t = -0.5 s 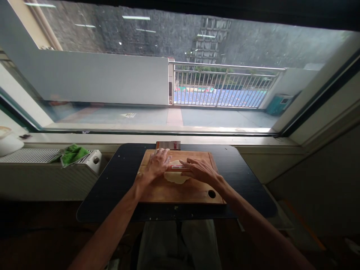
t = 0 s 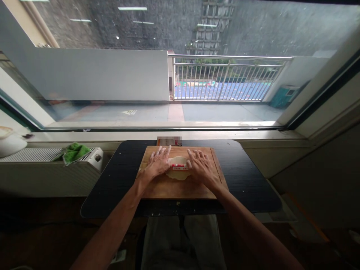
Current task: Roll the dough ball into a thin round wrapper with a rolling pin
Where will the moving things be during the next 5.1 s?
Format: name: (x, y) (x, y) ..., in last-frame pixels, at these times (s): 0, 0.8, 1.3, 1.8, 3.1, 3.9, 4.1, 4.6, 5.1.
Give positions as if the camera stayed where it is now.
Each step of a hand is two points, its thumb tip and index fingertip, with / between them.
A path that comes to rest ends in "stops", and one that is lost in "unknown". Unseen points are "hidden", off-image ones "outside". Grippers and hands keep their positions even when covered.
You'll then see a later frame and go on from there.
wooden rolling pin: (178, 167) (179, 160) (179, 164) (179, 162) (180, 159) (180, 164) (181, 158) (181, 159) (180, 161)
left hand: (169, 159)/(170, 148) (171, 147)/(170, 138) (171, 155)/(171, 144) (170, 149)/(169, 139) (173, 146)/(171, 138) (175, 155)/(174, 144) (176, 148)/(172, 140) (175, 149)/(171, 142) (173, 156)/(170, 147)
right hand: (188, 161)/(189, 150) (184, 149)/(186, 139) (185, 156)/(187, 145) (184, 151)/(186, 140) (182, 143)/(185, 137) (182, 153)/(185, 144) (182, 145)/(184, 139) (181, 147)/(184, 141) (181, 154)/(184, 146)

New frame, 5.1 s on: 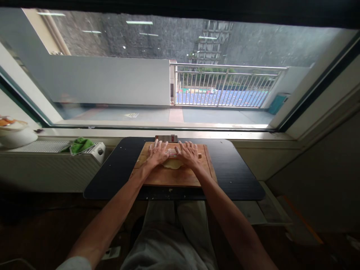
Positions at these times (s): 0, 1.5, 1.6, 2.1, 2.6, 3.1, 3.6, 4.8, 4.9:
left hand: (169, 150)/(166, 142) (169, 138)/(167, 132) (169, 137)/(167, 133) (167, 147)/(167, 139) (169, 138)/(168, 133) (169, 145)/(168, 138) (169, 145)/(168, 139) (170, 141)/(169, 136) (170, 139)/(169, 135)
right hand: (176, 147)/(180, 141) (177, 135)/(179, 131) (178, 133)/(179, 131) (176, 149)/(177, 140) (175, 137)/(176, 132) (176, 146)/(177, 138) (177, 145)/(177, 139) (177, 141)/(179, 135) (177, 138)/(179, 133)

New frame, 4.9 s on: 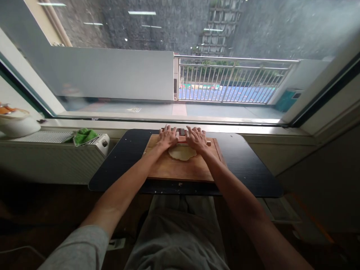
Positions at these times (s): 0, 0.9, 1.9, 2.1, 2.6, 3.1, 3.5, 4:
wooden rolling pin: (184, 143) (184, 146) (184, 142) (183, 143) (184, 142) (184, 144) (183, 152) (184, 143)
left hand: (178, 133)/(176, 129) (177, 139)/(175, 134) (177, 133)/(174, 129) (176, 137)/(174, 133) (176, 135)/(174, 131) (179, 136)/(176, 129) (176, 149)/(175, 140) (177, 134)/(174, 126)
right hand: (186, 132)/(186, 126) (185, 140)/(186, 133) (183, 131)/(185, 125) (183, 141)/(182, 132) (183, 134)/(185, 128) (183, 138)/(183, 131) (186, 149)/(189, 139) (185, 135)/(187, 127)

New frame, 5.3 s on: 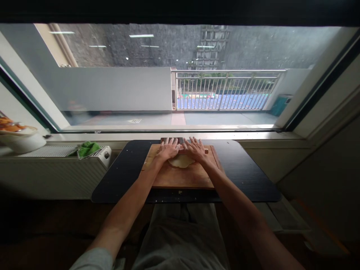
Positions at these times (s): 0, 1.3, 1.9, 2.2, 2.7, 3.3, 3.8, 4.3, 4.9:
wooden rolling pin: (183, 151) (182, 152) (181, 161) (179, 164) (181, 154) (181, 153) (183, 155) (180, 156) (179, 155)
left hand: (179, 146)/(178, 140) (177, 145)/(175, 140) (174, 160)/(172, 150) (172, 161)/(170, 152) (175, 150)/(171, 145) (174, 146)/(172, 142) unknown
right hand: (184, 147)/(183, 139) (185, 145)/(186, 139) (188, 168)/(183, 158) (186, 175)/(184, 161) (189, 151)/(187, 146) (190, 151)/(189, 145) (185, 157)/(187, 150) (182, 161)/(184, 151) (182, 150)/(180, 142)

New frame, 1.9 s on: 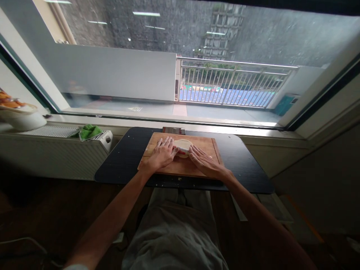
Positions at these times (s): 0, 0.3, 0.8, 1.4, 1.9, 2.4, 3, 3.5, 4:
wooden rolling pin: (183, 151) (181, 153) (183, 144) (183, 143) (185, 145) (182, 146) stops
left hand: (176, 148)/(175, 139) (174, 150)/(173, 141) (178, 140)/(173, 134) (176, 136)/(175, 132) unknown
right hand: (190, 158)/(185, 148) (188, 163)/(186, 150) (191, 142)/(189, 137) (192, 142)/(192, 137) (187, 147)/(190, 141) (184, 151)/(186, 142) (184, 140)/(183, 132) (183, 138)/(180, 130) (185, 141)/(184, 134)

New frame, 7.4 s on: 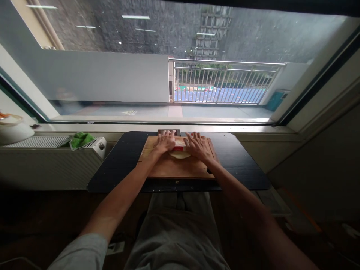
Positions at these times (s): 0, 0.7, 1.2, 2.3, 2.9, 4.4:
left hand: (173, 138)/(175, 132) (171, 142)/(166, 131) (169, 133)/(166, 125) (173, 130)/(170, 123) (172, 145)/(170, 136) (173, 144)/(169, 137)
right hand: (185, 140)/(186, 133) (186, 146)/(187, 135) (185, 131)/(187, 123) (184, 128)/(186, 120) (182, 145)/(186, 137) (182, 143)/(183, 134)

